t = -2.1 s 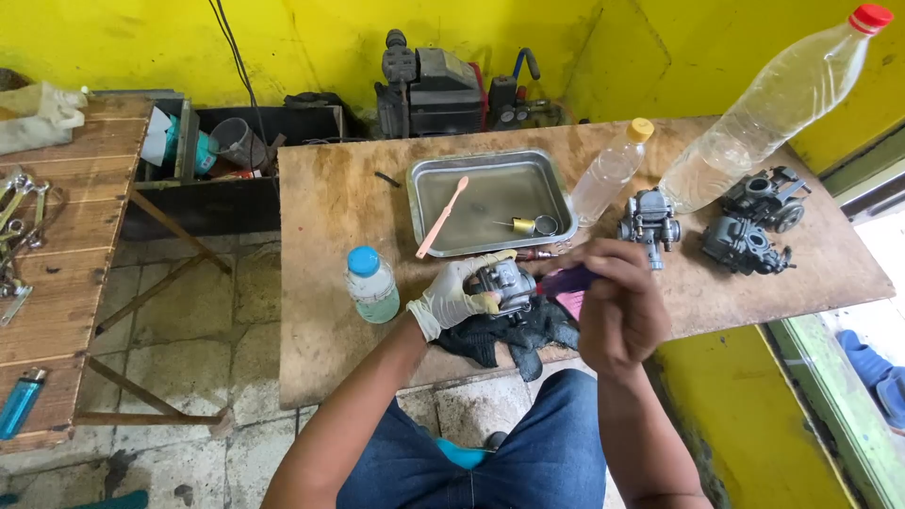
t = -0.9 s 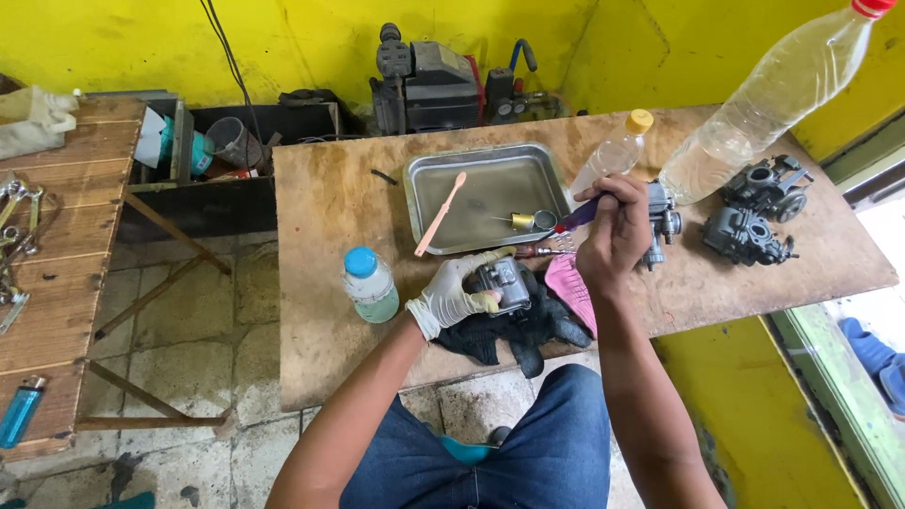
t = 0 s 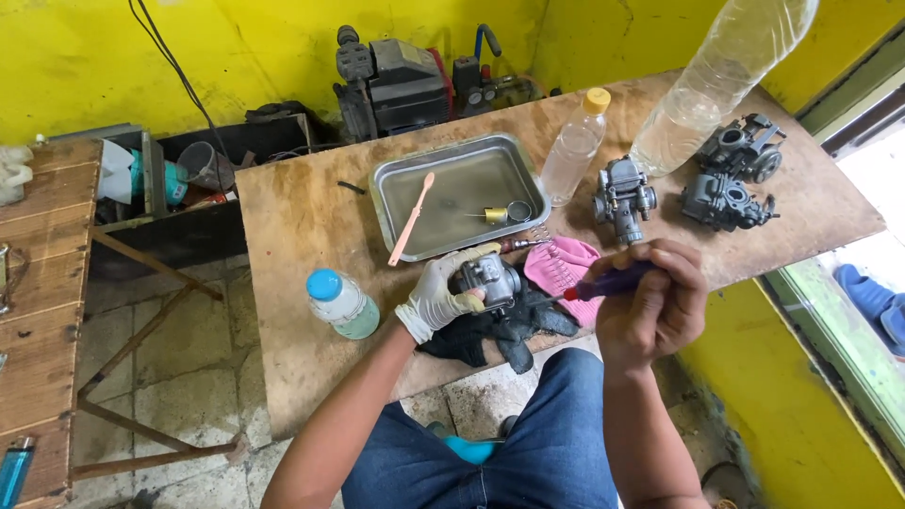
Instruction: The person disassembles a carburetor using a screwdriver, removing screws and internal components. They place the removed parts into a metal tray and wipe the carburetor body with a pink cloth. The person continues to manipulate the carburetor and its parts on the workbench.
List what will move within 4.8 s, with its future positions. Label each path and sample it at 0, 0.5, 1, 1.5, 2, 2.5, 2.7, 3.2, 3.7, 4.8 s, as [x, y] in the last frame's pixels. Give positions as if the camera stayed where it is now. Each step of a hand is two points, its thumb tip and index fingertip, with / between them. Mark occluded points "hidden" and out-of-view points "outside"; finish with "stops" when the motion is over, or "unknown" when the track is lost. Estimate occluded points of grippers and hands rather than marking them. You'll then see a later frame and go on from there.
purple-handled screwdriver: [600, 286] [612, 301] [584, 275] [557, 256] [532, 248] [527, 241] [527, 241] [527, 227] [551, 228] [533, 258]
left hand: [500, 302]/[499, 246] [497, 295]/[512, 248] [487, 307]/[508, 253] [482, 305]/[507, 254] [482, 304]/[507, 254] [480, 302]/[508, 250] [478, 306]/[508, 249] [485, 304]/[511, 250] stops
right hand: [663, 269]/[654, 259] [665, 289]/[661, 278] [660, 278]/[651, 263] [618, 260]/[604, 246] [520, 235]/[536, 224] [508, 240]/[531, 231] [529, 248]/[541, 240] [541, 228]/[533, 218] [609, 224]/[595, 218] [509, 262]/[500, 259]

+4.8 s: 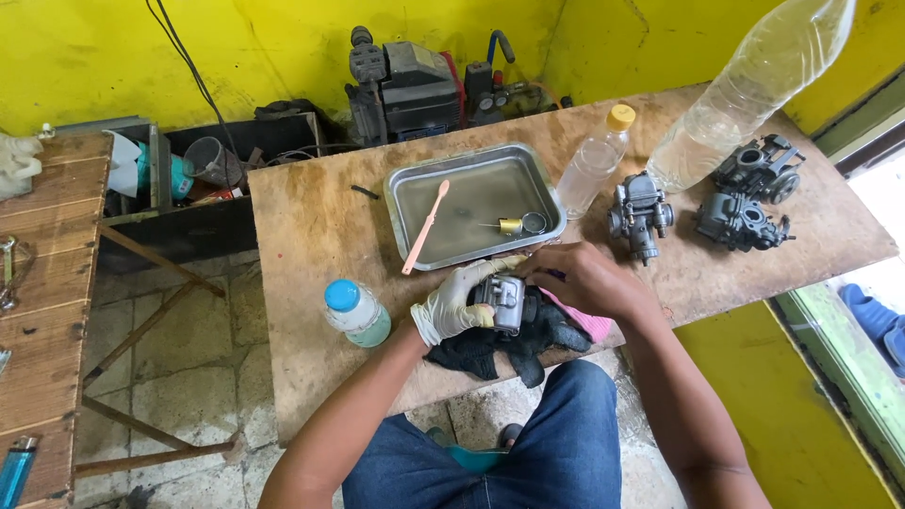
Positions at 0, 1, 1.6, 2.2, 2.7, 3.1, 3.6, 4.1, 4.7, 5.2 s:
purple-handled screwdriver: [553, 276] [555, 277] [556, 276] [553, 280] [555, 260] [528, 213] [616, 291] [558, 333] [549, 333] [602, 318]
right hand: [527, 279]/[518, 275] [528, 286]/[524, 283] [526, 279]/[515, 277] [528, 285]/[525, 277] [531, 269]/[524, 260] [500, 218]/[497, 202] [633, 275]/[615, 274] [526, 327]/[530, 321] [519, 322]/[524, 319] [691, 289]/[676, 338]

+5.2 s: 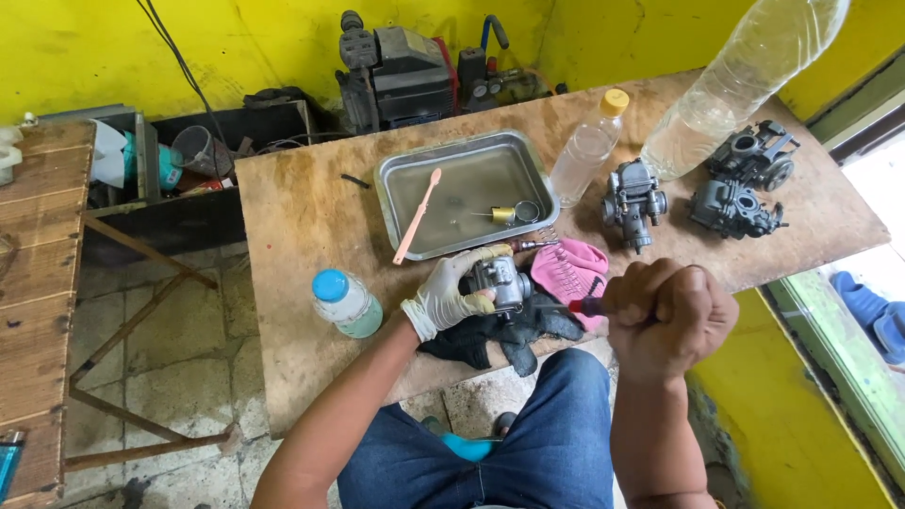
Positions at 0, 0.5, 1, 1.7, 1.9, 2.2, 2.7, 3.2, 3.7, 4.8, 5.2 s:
purple-handled screwdriver: [594, 305] [575, 303] [571, 306] [565, 294] [569, 285] [577, 287] [613, 297] [556, 321] [546, 319] [581, 283] [576, 264]
right hand: [684, 275]/[668, 325] [660, 272]/[645, 318] [644, 270]/[632, 317] [595, 292]/[582, 272] [581, 290]/[602, 251] [599, 282]/[601, 253] [658, 291]/[640, 264] [520, 311]/[524, 309] [515, 311]/[515, 308] [625, 258]/[619, 245] [609, 222]/[600, 218]

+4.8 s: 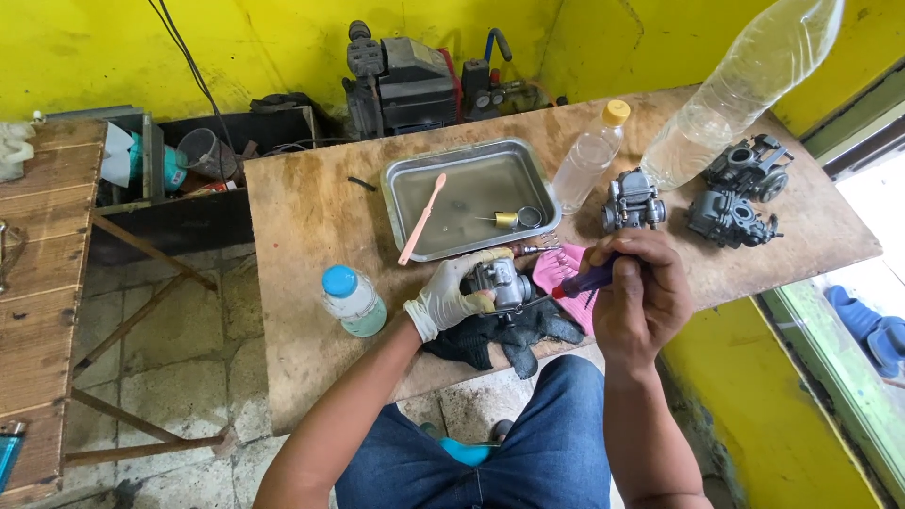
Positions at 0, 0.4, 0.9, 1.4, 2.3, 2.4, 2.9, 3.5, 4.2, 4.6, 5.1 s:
purple-handled screwdriver: [584, 281] [579, 263] [572, 265] [572, 281] [574, 285] [574, 286] [577, 286] [576, 290] [566, 288] [555, 276] [561, 280]
right hand: [627, 258]/[621, 245] [612, 223]/[603, 219] [607, 221]/[591, 215] [584, 277]/[580, 246] [600, 289]/[585, 246] [564, 298]/[597, 244] [590, 281]/[619, 247] [566, 288]/[613, 258] [559, 290]/[594, 256] [564, 274]/[588, 234] [558, 287]/[587, 245]

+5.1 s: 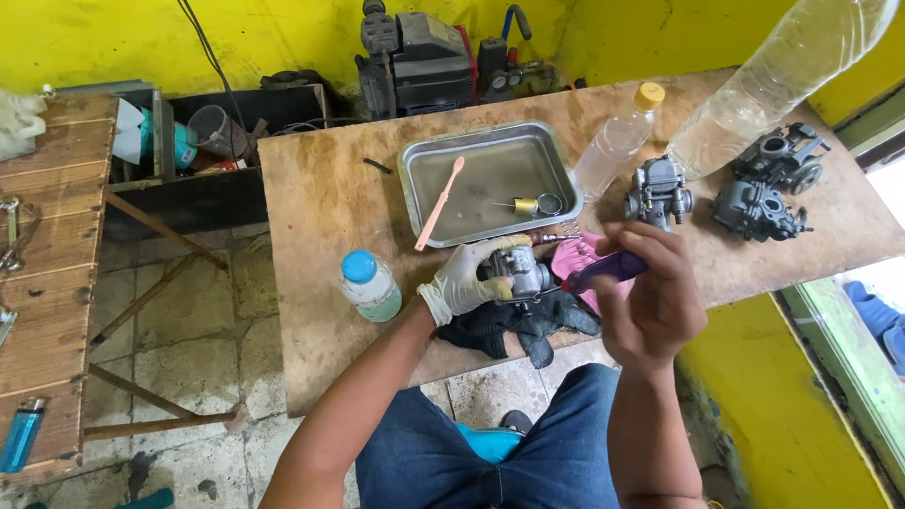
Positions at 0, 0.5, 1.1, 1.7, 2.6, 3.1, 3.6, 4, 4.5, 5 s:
purple-handled screwdriver: [597, 273] [601, 282] [618, 295] [643, 276] [561, 304] [568, 306] [552, 210] [553, 264] [585, 258] [641, 269]
silver carburetor float bowl: [522, 270] [524, 269] [525, 268] [531, 270] [528, 267] [526, 267] [521, 268] [525, 266] [547, 250] [616, 224]
left hand: [522, 291]/[529, 242] [520, 288]/[529, 239] [522, 289]/[530, 238] [525, 289]/[534, 235] [530, 280]/[532, 234] [526, 279]/[532, 231] [523, 282]/[523, 238] [519, 278]/[521, 237] [513, 256]/[528, 234] [502, 263]/[516, 245]
right hand: [594, 280]/[625, 238] [621, 284]/[640, 245] [626, 309]/[660, 268] [684, 284]/[670, 263] [542, 301]/[541, 292] [545, 303]/[549, 293] [532, 216]/[531, 203] [525, 303]/[515, 245] [543, 272]/[544, 222] [650, 209]/[613, 184]

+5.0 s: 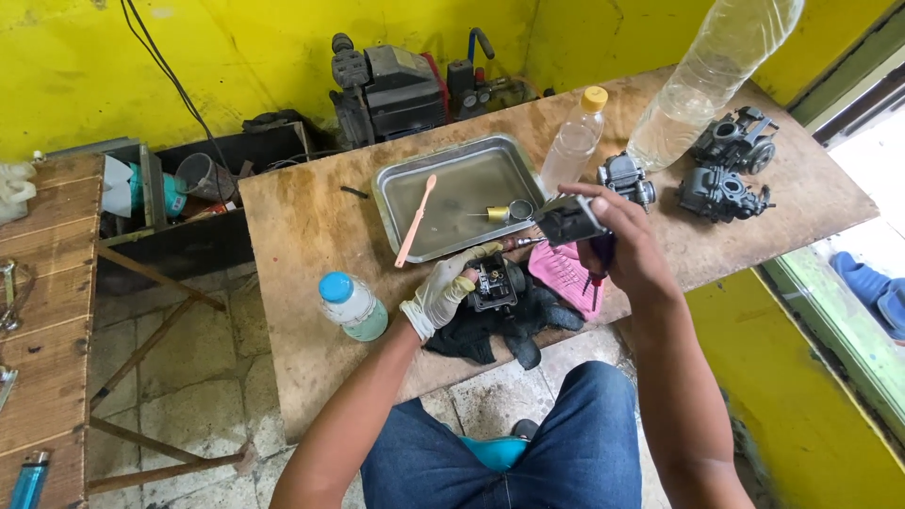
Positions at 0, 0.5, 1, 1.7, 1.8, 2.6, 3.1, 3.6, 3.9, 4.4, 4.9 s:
purple-handled screwdriver: [601, 260] [621, 239] [672, 319] [605, 265] [582, 280] [527, 283] [566, 254] [532, 249] [533, 243] [542, 277] [551, 284]
silver carburetor float bowl: [568, 221] [590, 227] [599, 256] stops
left hand: [476, 271]/[490, 252] [476, 275]/[489, 255] [472, 274]/[487, 255] [477, 270]/[495, 248] [471, 272]/[489, 253] [487, 272]/[489, 248] [493, 283]/[492, 257] [495, 283]/[497, 255] [491, 284]/[491, 259] [492, 282]/[494, 252] [484, 279]/[497, 261]
right hand: [600, 203]/[566, 184] [578, 239]/[582, 205] [577, 260]/[603, 242] [592, 276]/[583, 250] [550, 291]/[549, 261] [501, 314]/[486, 252] [555, 264]/[551, 230] [525, 277]/[525, 236] [537, 271]/[536, 229] [569, 306]/[561, 271] [571, 312]/[582, 311]

